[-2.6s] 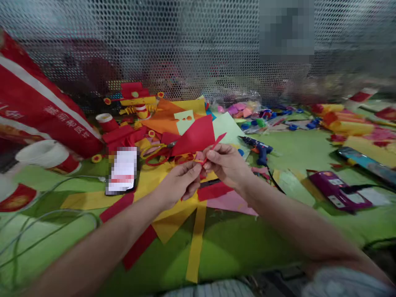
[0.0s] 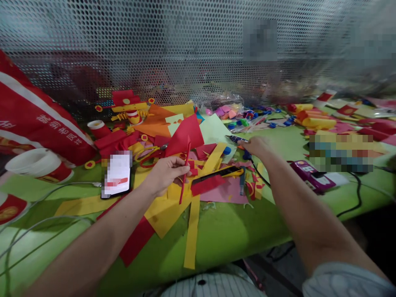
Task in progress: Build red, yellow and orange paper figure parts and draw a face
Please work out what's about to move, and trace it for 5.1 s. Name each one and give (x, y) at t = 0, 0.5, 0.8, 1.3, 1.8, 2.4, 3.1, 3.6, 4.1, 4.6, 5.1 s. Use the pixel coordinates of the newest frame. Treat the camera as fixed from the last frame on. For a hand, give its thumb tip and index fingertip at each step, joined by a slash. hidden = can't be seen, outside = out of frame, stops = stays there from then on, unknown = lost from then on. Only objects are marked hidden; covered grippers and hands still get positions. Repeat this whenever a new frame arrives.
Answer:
blue hot glue gun: (243, 144) (249, 141) (252, 134) (236, 143) (225, 155) (226, 155) (227, 156) (232, 146) (234, 145) (259, 127) (243, 146)
left hand: (193, 170)/(186, 169) (192, 170)/(186, 169) (190, 170)/(185, 169) (190, 168)/(184, 168) (191, 169)/(187, 170) (193, 170)/(187, 171) (194, 170)/(187, 171) (194, 171)/(188, 172) (194, 172)/(188, 173) (194, 173)/(190, 174) (195, 175)/(193, 176)
right hand: (237, 142)/(246, 148) (243, 148)/(251, 148) (245, 143)/(252, 142) (227, 159)/(228, 157) (218, 169)/(224, 169) (218, 167)/(221, 165) (220, 170)/(224, 169) (222, 159)/(221, 153) (223, 158)/(224, 153) (249, 130)/(250, 137) (243, 137)/(247, 146)

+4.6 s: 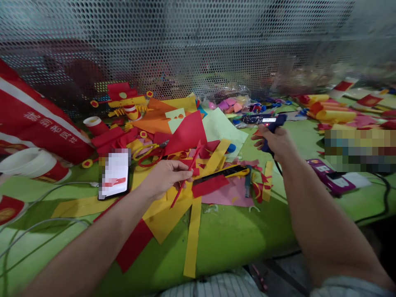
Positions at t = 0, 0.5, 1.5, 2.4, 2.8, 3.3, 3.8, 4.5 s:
thin rolled red paper stick: (186, 175) (188, 177) (198, 182) (198, 184) (196, 182) (198, 178) stops
blue hot glue gun: (267, 122) (249, 143) stops
left hand: (194, 175)/(191, 176) (195, 178)/(193, 179) (205, 186)/(203, 192) (205, 187)/(201, 192) (202, 182)/(200, 188) (202, 181)/(200, 188) (200, 182)/(199, 190) (198, 180)/(198, 191)
right hand: (256, 126)/(258, 133) (249, 134)/(253, 143) (209, 171)/(210, 170) (216, 163)/(216, 161) (238, 139)/(235, 140) (199, 177)/(200, 175) (203, 174)/(208, 172) (205, 169)/(207, 167)

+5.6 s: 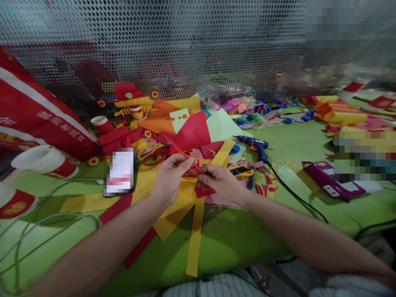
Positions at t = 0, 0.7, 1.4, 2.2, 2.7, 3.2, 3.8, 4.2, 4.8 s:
thin rolled red paper stick: (189, 161) (197, 160) (205, 160) (205, 176) (196, 167) (191, 166) stops
blue hot glue gun: (255, 144) (255, 144) (255, 144) (255, 144) (255, 144) (277, 126) (251, 142) (244, 147) (246, 146)
left hand: (196, 161)/(189, 163) (185, 165)/(182, 144) (200, 173)/(198, 187) (209, 186)/(206, 188) (201, 173)/(199, 174) (199, 171)/(196, 171) stops
right hand: (196, 177)/(198, 180) (211, 171)/(205, 172) (219, 152)/(218, 143) (206, 168)/(207, 172) (252, 151)/(264, 156) (269, 138)/(275, 138) (237, 159)/(244, 166) (234, 163)/(237, 164) (235, 162)/(237, 162)

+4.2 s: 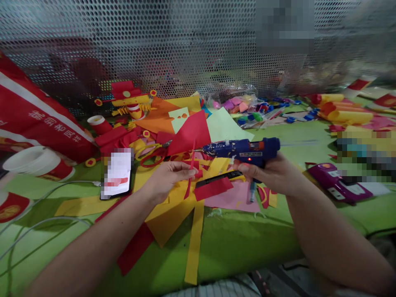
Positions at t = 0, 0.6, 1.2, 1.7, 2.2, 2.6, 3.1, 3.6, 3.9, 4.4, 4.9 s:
thin rolled red paper stick: (191, 169) (191, 169) (193, 169) (196, 172) (201, 176) (207, 184) (206, 182) (208, 184) (208, 186) (207, 187) (199, 167)
blue hot glue gun: (246, 150) (248, 150) (254, 144) (276, 124) (262, 136) (252, 144) stops
left hand: (199, 173)/(194, 174) (199, 174)/(195, 175) (202, 177)/(197, 177) (202, 183)/(198, 180) (205, 190)/(200, 189) (212, 199)/(207, 201) (211, 195)/(206, 195) (211, 198)/(207, 199) (213, 199)/(208, 200) (216, 198)/(202, 197) (211, 179)/(196, 181)
right hand: (235, 167)/(239, 167) (236, 165)/(239, 165) (240, 159)/(250, 168) (259, 125)/(257, 133) unknown

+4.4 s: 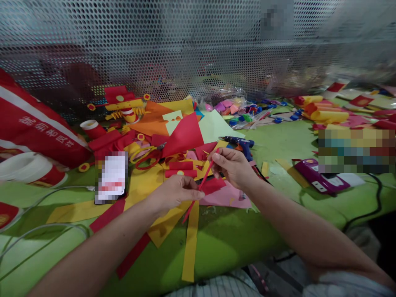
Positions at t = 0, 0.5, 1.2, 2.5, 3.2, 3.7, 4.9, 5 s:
thin rolled red paper stick: (200, 186) (192, 167) (183, 160) (178, 157) (203, 179) (203, 181) (232, 142) (232, 142)
left hand: (208, 196)/(196, 196) (203, 178)/(190, 181) (199, 176)/(192, 174) (195, 173)/(188, 172) (209, 200)/(210, 196) (206, 197)/(200, 203) (187, 179)/(174, 200) (172, 169)/(160, 194)
right hand: (215, 154)/(212, 163) (193, 186)/(195, 186) (193, 187)/(191, 190) (191, 186)/(195, 187) (201, 176)/(197, 176) (203, 168)/(205, 176) (240, 128)/(233, 140) (238, 128)/(232, 139)

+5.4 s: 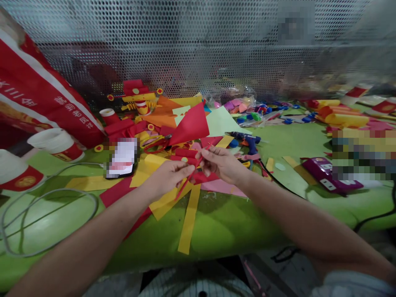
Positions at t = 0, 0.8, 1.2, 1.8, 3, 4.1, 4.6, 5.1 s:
thin rolled red paper stick: (191, 173) (193, 172) (194, 173) (177, 150) (173, 144) (176, 139) (171, 138) (178, 144)
yellow paper roll: (152, 164) (152, 164) (152, 164) (152, 164) (152, 164) (173, 168) (172, 164) (175, 158)
left hand: (196, 167)/(193, 179) (198, 175)/(191, 180) (201, 176)/(192, 186) (180, 155)/(175, 165) (161, 151)/(161, 153) (172, 152)/(169, 157) (169, 148)/(166, 152) (165, 152)/(162, 154)
right hand: (203, 151)/(199, 157) (202, 148)/(203, 156) (208, 143)/(206, 151) (223, 128)/(218, 135) (195, 163)/(193, 159) (196, 159)/(193, 156) (191, 162)/(195, 162) (195, 156)/(198, 148)

